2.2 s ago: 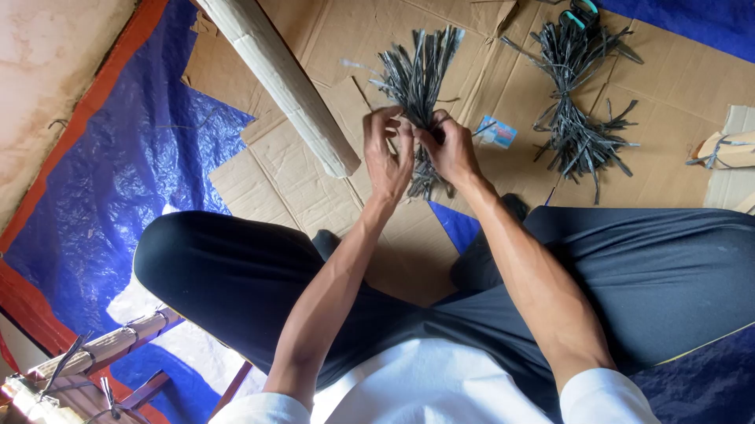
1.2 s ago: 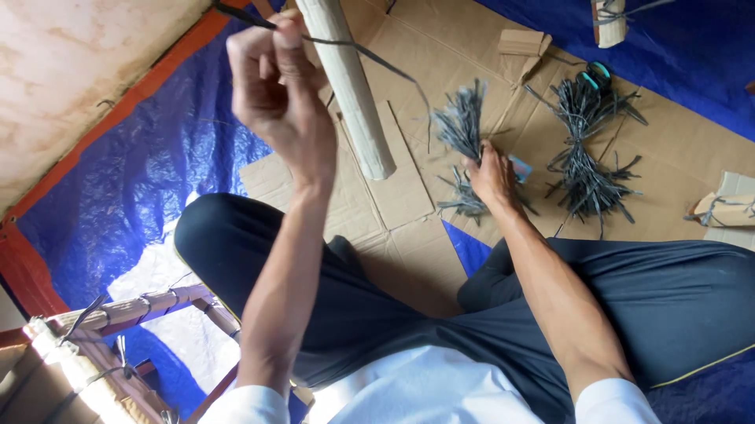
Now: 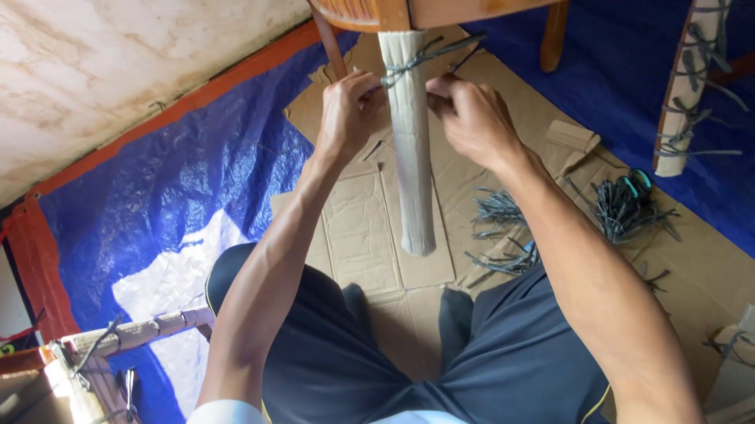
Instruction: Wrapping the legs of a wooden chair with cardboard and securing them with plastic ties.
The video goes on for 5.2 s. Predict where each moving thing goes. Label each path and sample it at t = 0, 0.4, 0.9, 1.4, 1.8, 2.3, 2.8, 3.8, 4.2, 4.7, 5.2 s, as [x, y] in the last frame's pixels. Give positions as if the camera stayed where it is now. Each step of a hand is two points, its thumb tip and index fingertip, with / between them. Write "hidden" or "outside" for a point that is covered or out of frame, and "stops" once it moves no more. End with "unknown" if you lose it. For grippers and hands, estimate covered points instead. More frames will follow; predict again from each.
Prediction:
gray plastic tie strip: [429, 90] [452, 116] [405, 119] [397, 109] [404, 108] [406, 105] [402, 103] stops
left hand: [380, 97]/[378, 96] [352, 113]/[357, 108] [404, 137]/[395, 134] [416, 125]/[408, 115] [390, 110]/[376, 130] [400, 107]/[394, 112] [374, 106]/[386, 106] [330, 95]/[347, 102] [331, 97]/[347, 103] [330, 94]/[346, 100] [334, 96]/[349, 106]
right hand: [436, 96]/[427, 101] [463, 109]/[440, 95] [415, 111]/[410, 102] [414, 124]/[394, 104] [424, 101]/[410, 108] [412, 110]/[419, 101] [428, 101]/[432, 100] [428, 108]/[422, 102] [425, 109]/[422, 104] [424, 120]/[420, 112] [421, 100]/[418, 94]

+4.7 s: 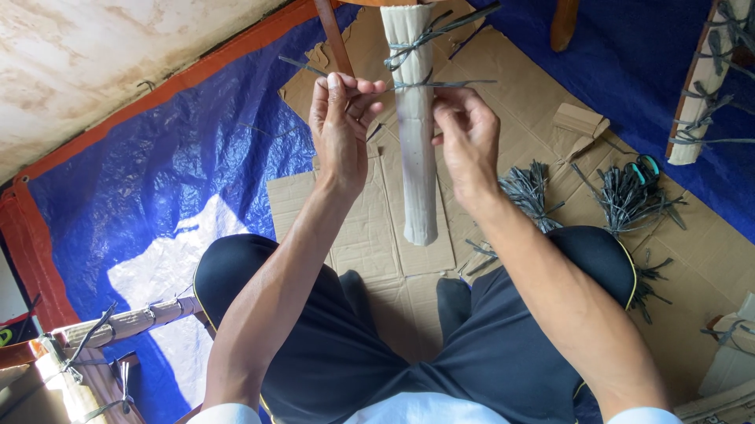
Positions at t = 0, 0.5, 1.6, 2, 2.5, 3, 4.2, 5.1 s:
left hand: [332, 78]/[350, 84] [338, 80]/[354, 92] [413, 101]/[411, 71] [414, 97]/[417, 74] [415, 98]/[412, 78] [404, 97]/[377, 69] [400, 107]/[391, 102] [358, 100]/[357, 96]
right hand: [434, 107]/[429, 98] [432, 86]/[429, 79] [427, 84]/[423, 82] [426, 80]/[439, 64] [421, 95]/[423, 78] [424, 91]/[425, 92] [449, 71]/[448, 81] [525, 218]/[567, 193]

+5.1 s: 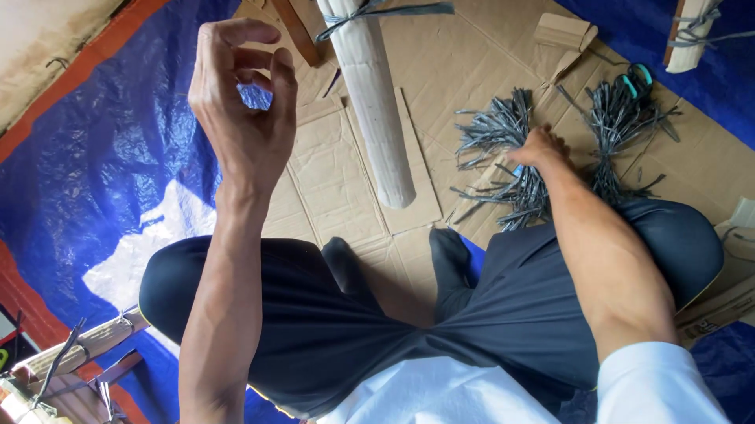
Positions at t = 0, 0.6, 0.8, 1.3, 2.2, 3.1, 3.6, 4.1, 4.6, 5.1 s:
bundle of gray plastic ties: [519, 153] [489, 101] [482, 104] [487, 107] [518, 186] stops
gray plastic tie strip: hidden hidden hidden [328, 66] [403, 55] [400, 63] [359, 81] [365, 75] [372, 78] [370, 69]
left hand: [279, 53]/[273, 48] [338, 66]/[331, 62] [347, 90]/[352, 59] [308, 69]/[321, 62] [312, 85]/[316, 75] [297, 96]/[306, 91] [361, 114]/[359, 108] [372, 86]/[360, 64] [360, 93]/[358, 72] [353, 74]/[365, 76]
right hand: [509, 156]/[553, 122] [485, 112]/[500, 94] [476, 117]/[487, 99] [481, 116]/[494, 102] [457, 38]/[450, 49] [434, 78]/[406, 75] [377, 71]/[368, 64] [377, 85]/[365, 79] [379, 83]/[375, 69] [377, 76]/[386, 67]

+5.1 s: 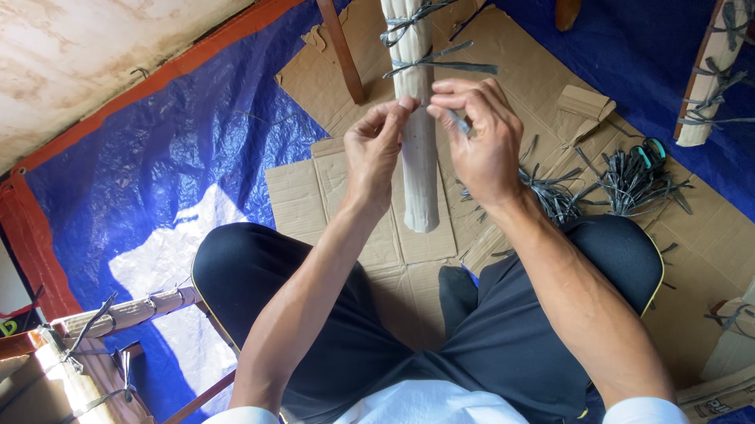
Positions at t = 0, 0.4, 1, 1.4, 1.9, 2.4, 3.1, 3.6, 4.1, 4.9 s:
gray plastic tie strip: [422, 105] [420, 94] [420, 99] [416, 100] [423, 97] [429, 88] [421, 98] [420, 100] [412, 101] [422, 99]
left hand: [407, 107]/[415, 111] [368, 88]/[372, 92] [366, 92]/[370, 95] [416, 128]/[417, 119] [417, 109]/[419, 82] [418, 108]/[420, 87] [413, 108]/[392, 88] [427, 119]/[415, 106] [419, 124]/[413, 112] [400, 120]/[393, 111]
right hand: [428, 110]/[437, 104] [460, 85]/[467, 95] [437, 103]/[437, 96] [429, 98]/[426, 89] [428, 101]/[425, 95] [428, 96]/[433, 88] [429, 103]/[431, 101] [431, 104]/[426, 103] [417, 111]/[420, 99] [449, 89]/[453, 94]

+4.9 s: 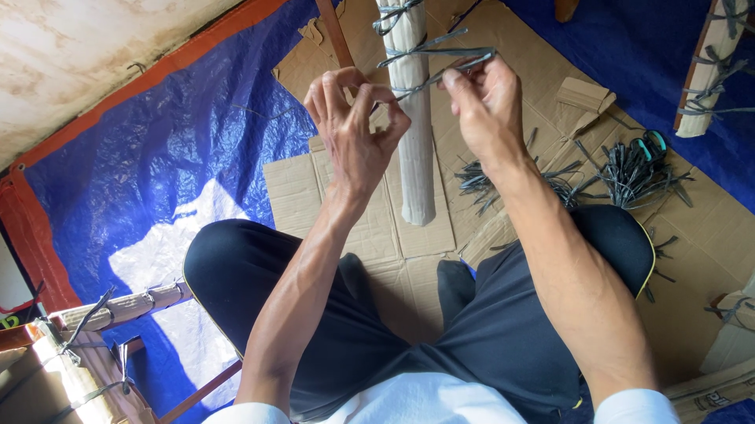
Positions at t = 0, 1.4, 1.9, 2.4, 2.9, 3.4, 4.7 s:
bundle of gray plastic ties: [543, 184] [508, 191] [484, 154] [477, 162] [520, 163] [540, 159] [540, 159]
gray plastic tie strip: hidden hidden hidden hidden [325, 119] [412, 150] [431, 103]
left hand: [396, 110]/[388, 100] [388, 153]/[387, 137] [432, 179]/[425, 170] [420, 180]/[422, 174] [321, 122]/[331, 130] [393, 152]/[385, 163] [371, 125]/[372, 123]
right hand: [446, 78]/[449, 83] [502, 202]/[518, 187] [486, 167]/[496, 158] [474, 173]/[483, 158] [516, 168]/[522, 159] [433, 159]/[421, 155] [447, 120]/[435, 109]

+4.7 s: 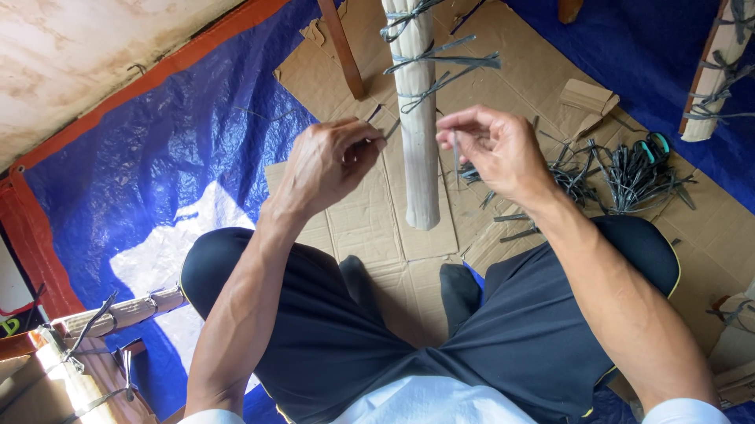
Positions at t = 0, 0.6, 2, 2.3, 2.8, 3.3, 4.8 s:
gray plastic tie strip: [436, 122] [413, 131] [425, 125] [419, 121] [423, 122] [415, 132] [428, 129]
left hand: [376, 144]/[377, 142] [424, 175]/[420, 169] [397, 144]/[402, 134] [371, 115]/[380, 124] [370, 116]/[380, 120] [396, 146]/[394, 148] [420, 133]/[419, 119]
right hand: [452, 138]/[440, 127] [421, 140]/[418, 126] [454, 113]/[463, 124] [463, 98]/[469, 113] [439, 125]/[437, 118] [424, 130]/[426, 127] [429, 121]/[433, 110]

